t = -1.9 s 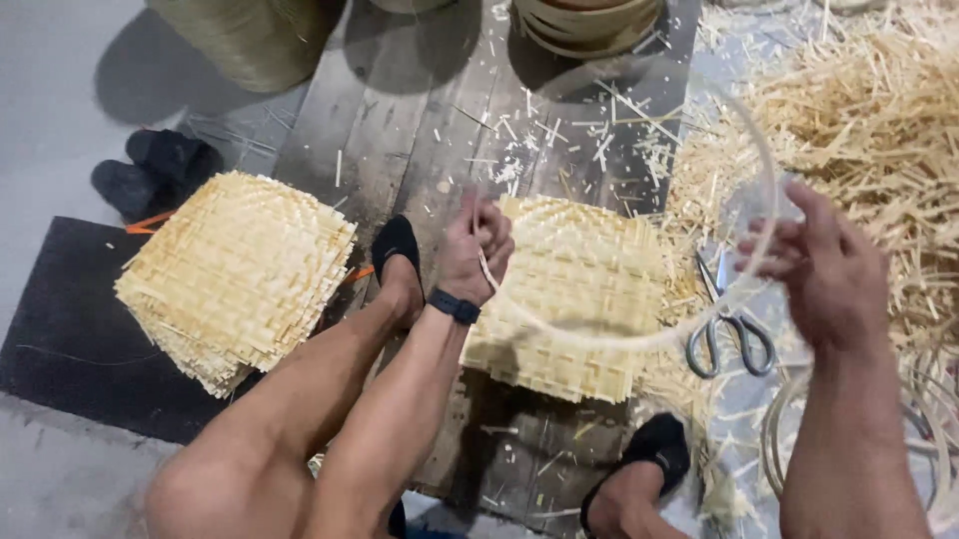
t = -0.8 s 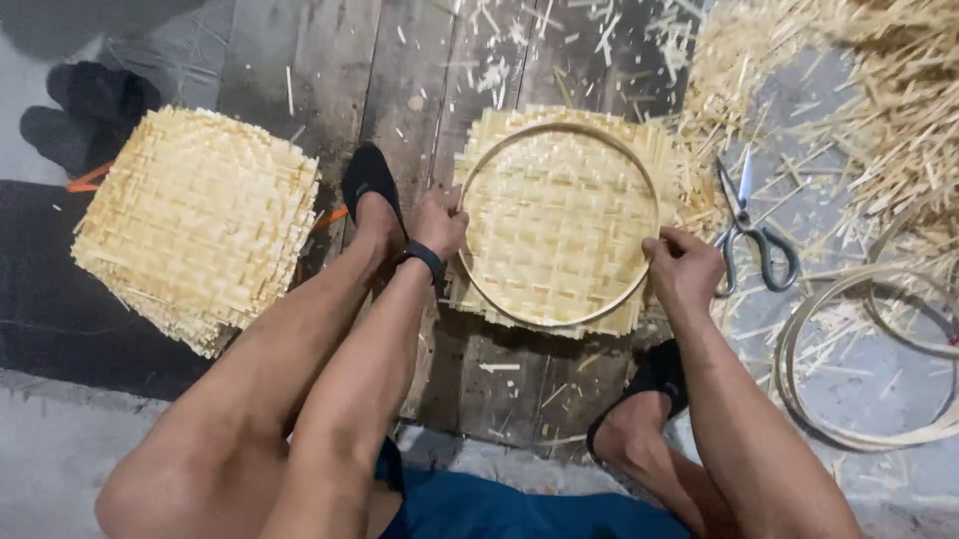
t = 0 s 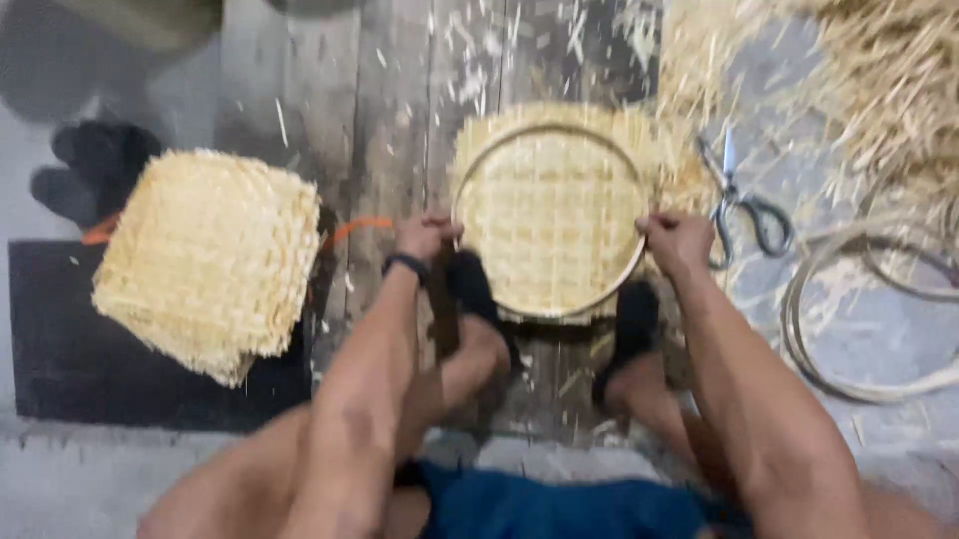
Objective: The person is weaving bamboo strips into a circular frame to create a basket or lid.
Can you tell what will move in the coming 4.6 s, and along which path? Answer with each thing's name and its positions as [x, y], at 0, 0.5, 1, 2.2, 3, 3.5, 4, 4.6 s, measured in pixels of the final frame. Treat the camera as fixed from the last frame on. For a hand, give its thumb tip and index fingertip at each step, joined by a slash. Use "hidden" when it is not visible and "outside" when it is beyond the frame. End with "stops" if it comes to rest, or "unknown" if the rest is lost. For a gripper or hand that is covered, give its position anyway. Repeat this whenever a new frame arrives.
thin bamboo hoop: [550, 220] [559, 210] [547, 205] [540, 232] [565, 235] [567, 217] [556, 235] [559, 233]
woven bamboo mat: [554, 213] [562, 201] [547, 207] [540, 228] [565, 241] [567, 219] [556, 238] [559, 235]
large metal scissors: [734, 202] [734, 202] [734, 202] [734, 202] [734, 202] [718, 189] [690, 250] [658, 217]
left hand: [456, 239]/[450, 233] [509, 150]/[495, 122] [540, 115]/[540, 118] [382, 208]/[380, 215] [414, 180]/[458, 186] [579, 191]/[507, 164] [610, 230]/[558, 174] [606, 245]/[573, 181]
right hand: [639, 232]/[650, 228] [532, 285]/[551, 226] [555, 143]/[556, 111] [773, 140]/[793, 139] [699, 200]/[659, 207] [701, 227]/[728, 210] [676, 278]/[692, 267] [661, 243]/[682, 236]

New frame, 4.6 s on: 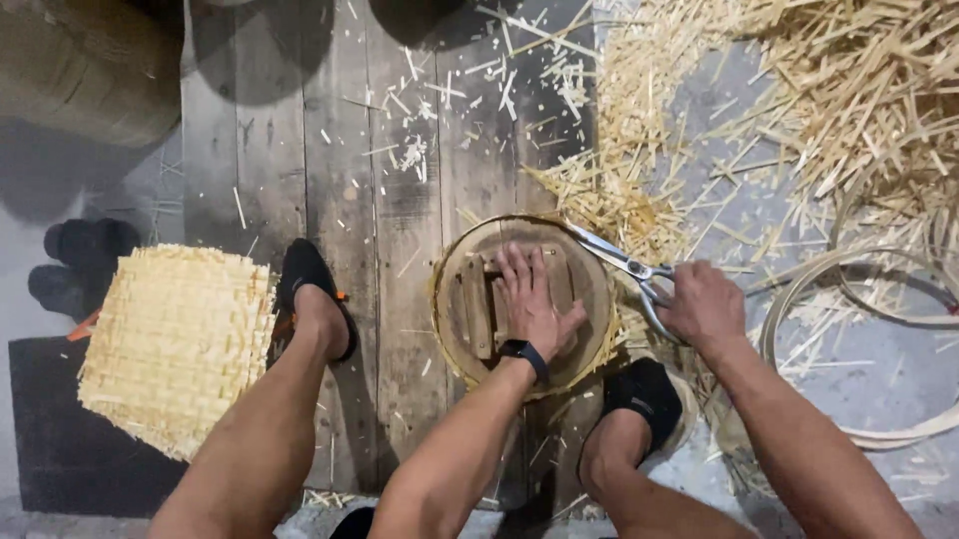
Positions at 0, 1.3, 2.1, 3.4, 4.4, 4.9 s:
thin bamboo hoop: [523, 305] [515, 308] [521, 311] [521, 324] [516, 330] [517, 322]
woven bamboo mat: [523, 307] [515, 308] [521, 311] [521, 322] [516, 327] hidden
round wooden mold: [523, 305] [514, 306] [520, 311] [521, 324] stops
large metal scissors: [638, 274] [627, 264] [622, 261] [599, 266] [615, 278] [621, 274]
left hand: [582, 310]/[535, 248] [583, 296]/[512, 273] [563, 377]/[543, 302] [558, 366]/[538, 282] [570, 351]/[518, 296] [550, 386]/[535, 310]
right hand: [648, 300]/[672, 290] [634, 285]/[670, 269] [629, 284]/[663, 275] [621, 284]/[650, 272] [638, 287]/[653, 284] [641, 285]/[658, 285]

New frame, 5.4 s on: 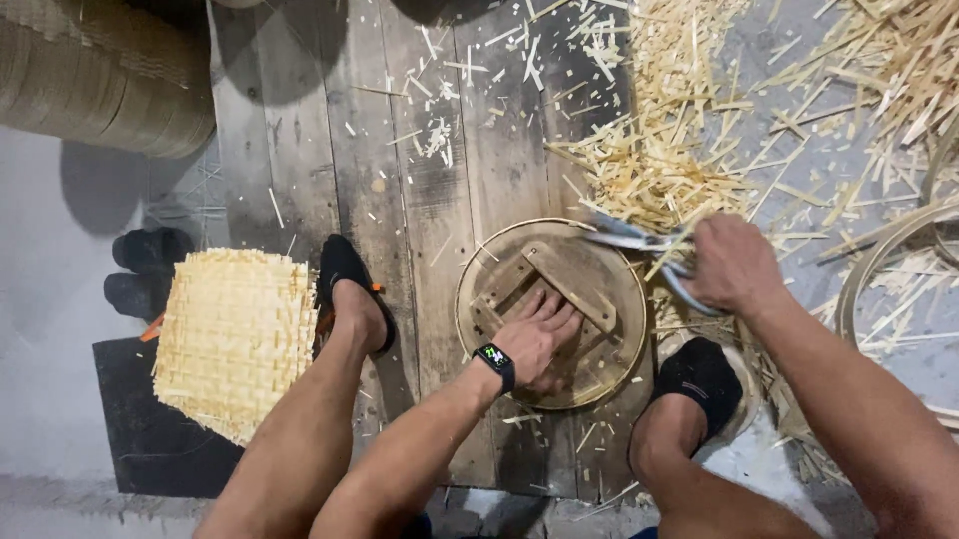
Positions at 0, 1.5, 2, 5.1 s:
thin bamboo hoop: [551, 314] [551, 320] [566, 297] outside
round wooden mold: [551, 313] [549, 318] [561, 298] [519, 304]
large metal scissors: [659, 247] [765, 237] stops
woven bamboo mat: [237, 337] [237, 337] [237, 337] [219, 358]
left hand: [552, 382]/[574, 314] [493, 259]/[484, 256] [499, 358]/[493, 353] [343, 363]/[303, 351]
right hand: [666, 271]/[703, 253] [638, 337]/[643, 336] [653, 327]/[656, 325] unknown

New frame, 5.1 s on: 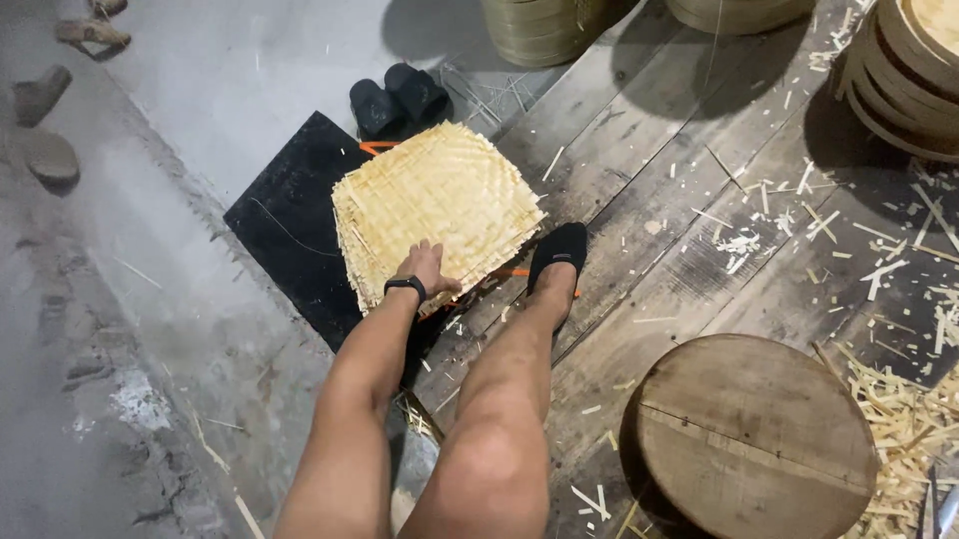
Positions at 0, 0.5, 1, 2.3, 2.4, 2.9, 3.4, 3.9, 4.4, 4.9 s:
woven bamboo mat: [439, 207] [452, 79] [755, 458] [810, 481] [807, 453] [754, 420] [739, 414] [740, 411] [759, 434] [759, 434]
thin bamboo hoop: hidden hidden hidden hidden hidden outside outside outside outside [940, 484]
left hand: [459, 289]/[437, 249] [414, 142]/[408, 144] [624, 485]/[638, 465] [739, 506]/[742, 501] [697, 410]/[681, 412] [678, 402]/[689, 337] [667, 471]/[721, 410] [670, 473]/[719, 409] outside/[913, 518] [690, 283]/[710, 307]

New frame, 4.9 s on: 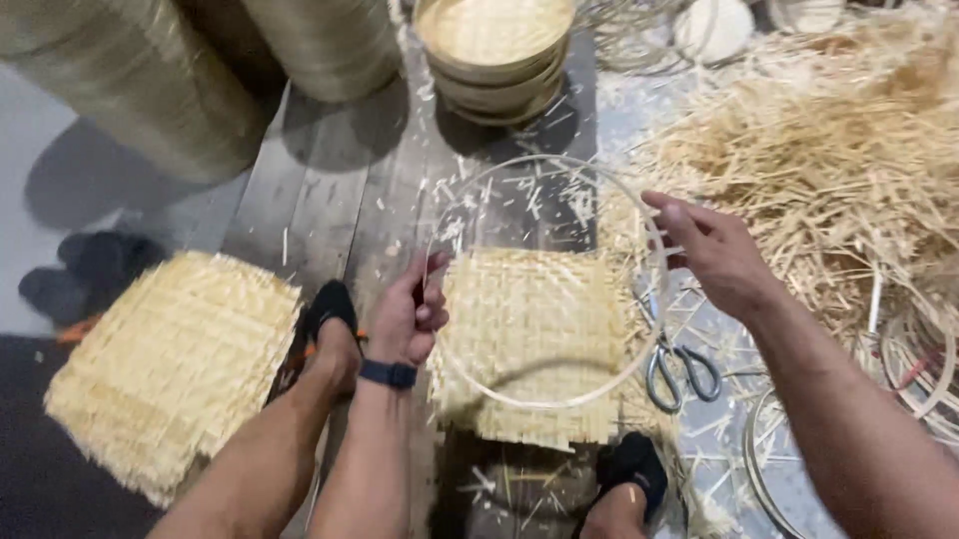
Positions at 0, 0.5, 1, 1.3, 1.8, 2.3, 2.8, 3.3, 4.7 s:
woven bamboo mat: [532, 344] [532, 344] [532, 344] [532, 344] [532, 344] [532, 344] [532, 344] [545, 295] [524, 320]
thin bamboo hoop: [545, 281] [513, 331] [515, 293] [528, 282] [528, 304] [545, 304] [534, 317] [539, 272] [524, 322]
left hand: [416, 254]/[441, 262] [429, 264]/[427, 289] [400, 264]/[436, 275] [417, 288]/[426, 304] [449, 319]/[444, 315] [454, 331]/[449, 321] [455, 339]/[451, 329] [535, 258]/[528, 234] [437, 294]/[439, 291]
right hand: [669, 208]/[651, 194] [613, 260]/[596, 239] [637, 275]/[625, 257] [656, 282]/[641, 268] [611, 322]/[621, 310] [619, 320]/[627, 315] [620, 328]/[628, 327] [510, 402]/[516, 348] [632, 288]/[630, 304]

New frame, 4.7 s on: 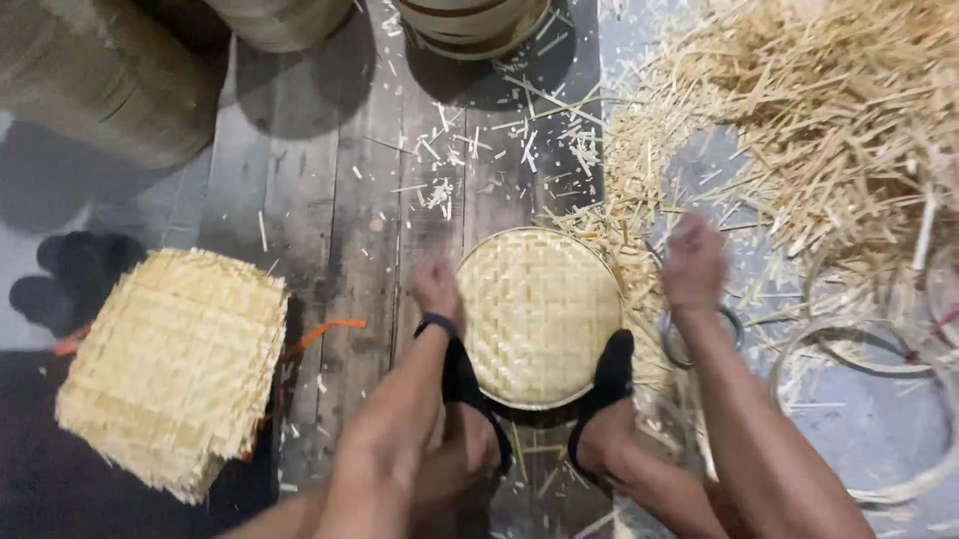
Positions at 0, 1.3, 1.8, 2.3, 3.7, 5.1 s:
round wooden mold: hidden hidden [579, 274] [565, 321] [547, 339] [551, 349]
large metal scissors: [692, 322] [692, 322] [692, 322] hidden [667, 316] [661, 310]
woven bamboo mat: [536, 317] [536, 317] [594, 291] [612, 319] [596, 336] [610, 337]
thin bamboo hoop: [536, 319] [536, 319] [598, 292] [603, 323] [596, 333] [609, 337]

